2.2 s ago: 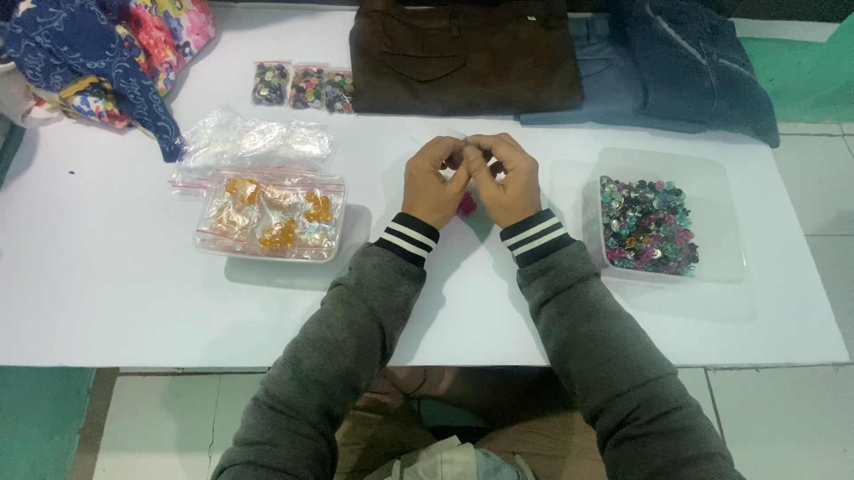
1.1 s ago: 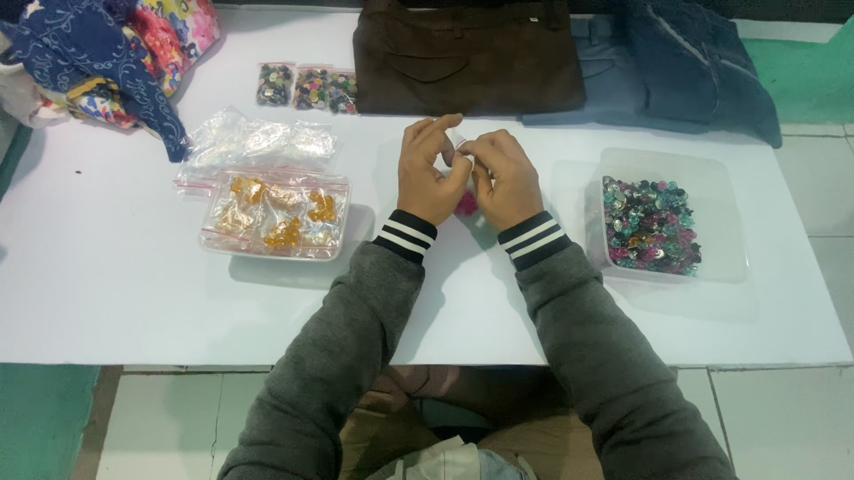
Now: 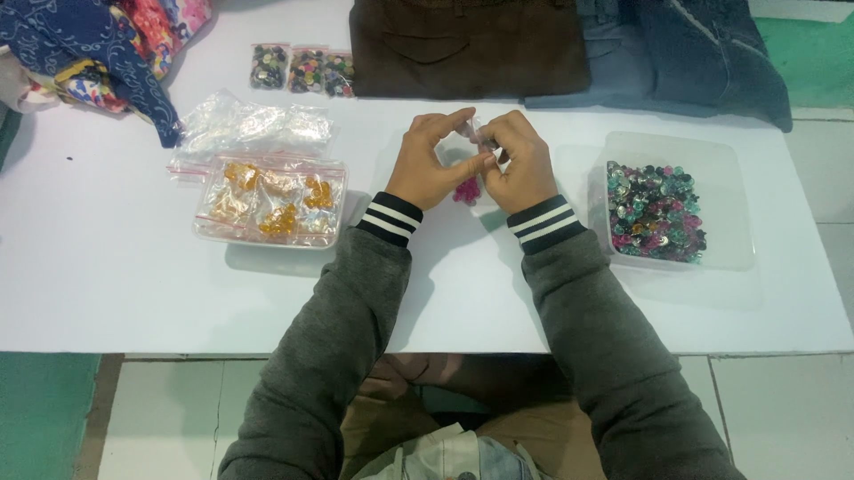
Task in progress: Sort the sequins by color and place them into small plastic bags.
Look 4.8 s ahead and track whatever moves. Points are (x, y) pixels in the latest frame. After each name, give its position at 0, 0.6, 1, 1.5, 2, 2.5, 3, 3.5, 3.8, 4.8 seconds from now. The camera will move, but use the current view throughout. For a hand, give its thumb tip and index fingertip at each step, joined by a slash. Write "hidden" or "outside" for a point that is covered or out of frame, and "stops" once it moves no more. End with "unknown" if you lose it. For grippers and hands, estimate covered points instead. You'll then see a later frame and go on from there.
small clear zip bag: (475, 136) (466, 136) (449, 130) (453, 134) (454, 136) (462, 138) (458, 136) (449, 132) stops
left hand: (491, 157)/(472, 112) (484, 148)/(465, 115) (468, 137)/(452, 103) (470, 145)/(455, 110) (469, 147)/(455, 111) (477, 148)/(463, 110) (473, 148)/(459, 112) (467, 141)/(448, 103) (465, 145)/(447, 106) (461, 139)/(441, 95)
right hand: (483, 147)/(478, 146) (493, 135)/(478, 118) (476, 195)/(470, 176) (474, 186)/(470, 178) (471, 182)/(467, 181) (491, 153)/(485, 141) (488, 118)/(480, 106) (475, 193)/(465, 192) (474, 187)/(463, 182) (440, 205)/(470, 193)

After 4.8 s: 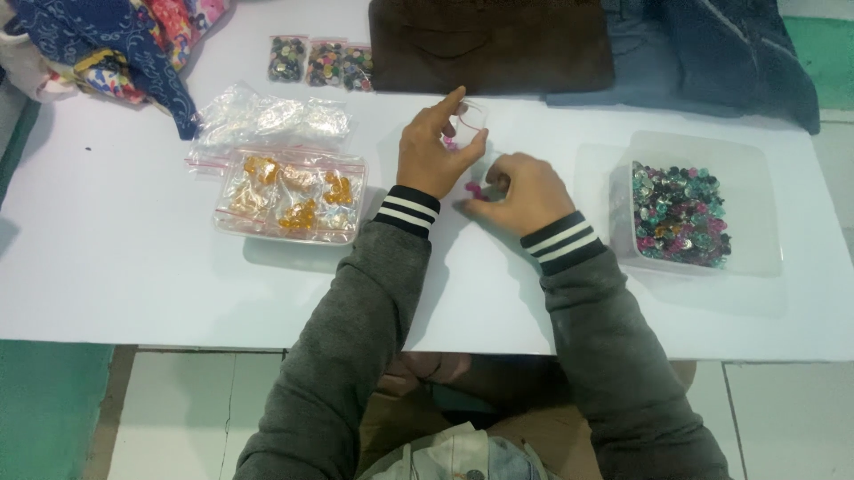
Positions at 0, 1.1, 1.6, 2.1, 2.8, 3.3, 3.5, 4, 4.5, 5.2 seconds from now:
small clear zip bag: (464, 128) (478, 130) (459, 121) (476, 133) (491, 142) (489, 157) (490, 162) (485, 155) (474, 170) (317, 199)
pile of pink sequins: (475, 192) hidden (448, 138) (462, 147) (475, 162) (496, 175) (498, 177) (495, 168) (476, 195) (323, 219)
left hand: (481, 134)/(462, 89) (501, 141)/(480, 98) (481, 127)/(455, 86) (498, 143)/(478, 99) (502, 143)/(506, 109) (473, 154)/(468, 152) (475, 154)/(469, 153) (473, 144)/(469, 138) (470, 164)/(458, 131) (316, 210)/(296, 192)
right hand: (458, 200)/(488, 189) (488, 116)/(488, 107) (479, 192)/(470, 190) (517, 121)/(515, 116) (518, 125)/(510, 127) (500, 163)/(504, 165) (501, 169)/(503, 170) (492, 171)/(494, 157) (489, 174)/(487, 176) (337, 196)/(349, 163)

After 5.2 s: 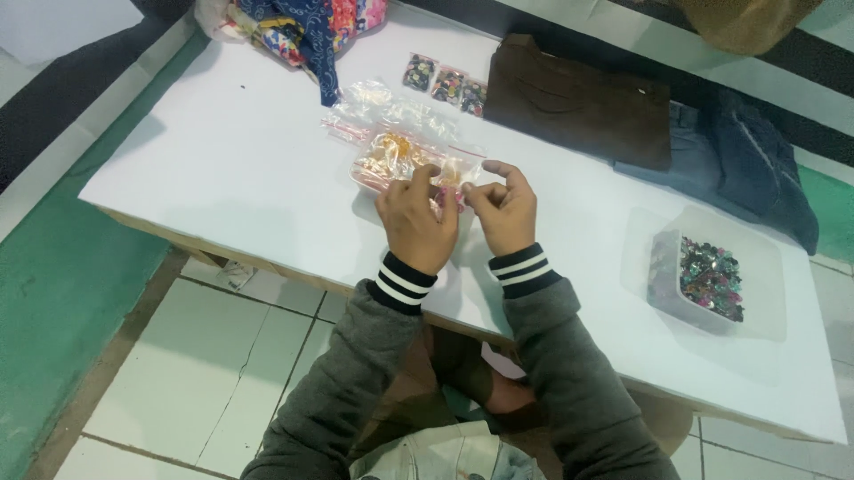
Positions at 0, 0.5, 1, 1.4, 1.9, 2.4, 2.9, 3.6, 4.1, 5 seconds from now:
small pinch of pink sequins: hidden hidden hidden hidden hidden hidden hidden (747, 246) (744, 238) (731, 239)
left hand: (450, 193)/(440, 173) (449, 211)/(445, 190) (477, 229)/(487, 204) (547, 254)/(530, 214) (603, 259)/(617, 245) (717, 233)/(752, 244) (689, 233)/(718, 236) (725, 254)/(746, 240) (727, 244)/(742, 233) (724, 244)/(741, 232)
right hand: (465, 188)/(481, 165) (464, 209)/(446, 180) (504, 204)/(491, 178) (555, 229)/(566, 208) (607, 293)/(602, 272) (720, 296)/(722, 281) (692, 263)/(692, 259) (744, 249)/(745, 244) (726, 253)/(723, 250) (724, 249)/(727, 245)

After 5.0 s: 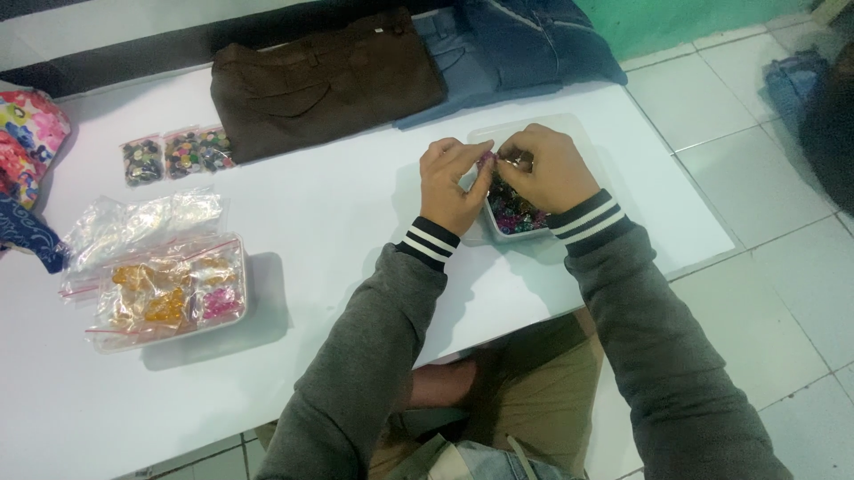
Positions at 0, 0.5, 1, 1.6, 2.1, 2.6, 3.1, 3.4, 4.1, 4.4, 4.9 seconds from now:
small pinch of pink sequins: (487, 159) (487, 159) (384, 183) (360, 196) (360, 179) stops
left hand: (490, 162)/(495, 143) (486, 162)/(491, 145) (380, 188)/(382, 174) (361, 203)/(356, 186) (389, 225)/(405, 201) (476, 178)/(501, 169) (510, 133)/(547, 133) (509, 134)/(543, 134) (517, 137)/(545, 138) (525, 134)/(541, 111) (539, 125)/(541, 111)
right hand: (500, 162)/(501, 155) (494, 160)/(488, 150) (395, 188)/(393, 179) (371, 199)/(371, 189) (417, 247)/(411, 231) (556, 173)/(553, 156) (564, 167)/(560, 153) (556, 167)/(550, 156) (547, 159)/(531, 149) (551, 133)/(547, 124) (548, 131)/(540, 120)

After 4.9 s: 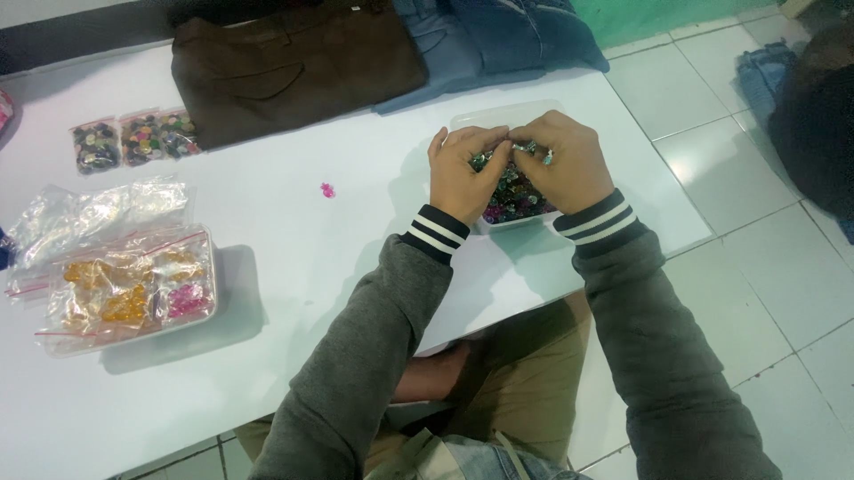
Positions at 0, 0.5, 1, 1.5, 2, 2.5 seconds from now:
left hand: (508, 141)/(510, 126) (507, 144)/(514, 128) (505, 149)/(512, 134) (499, 153)/(504, 141) (397, 173)/(398, 161) (333, 203)/(332, 198)
right hand: (517, 146)/(509, 134) (543, 166)/(536, 158) (530, 150)/(522, 141) (507, 144)/(499, 137) (406, 166)/(391, 160) (344, 194)/(341, 188)

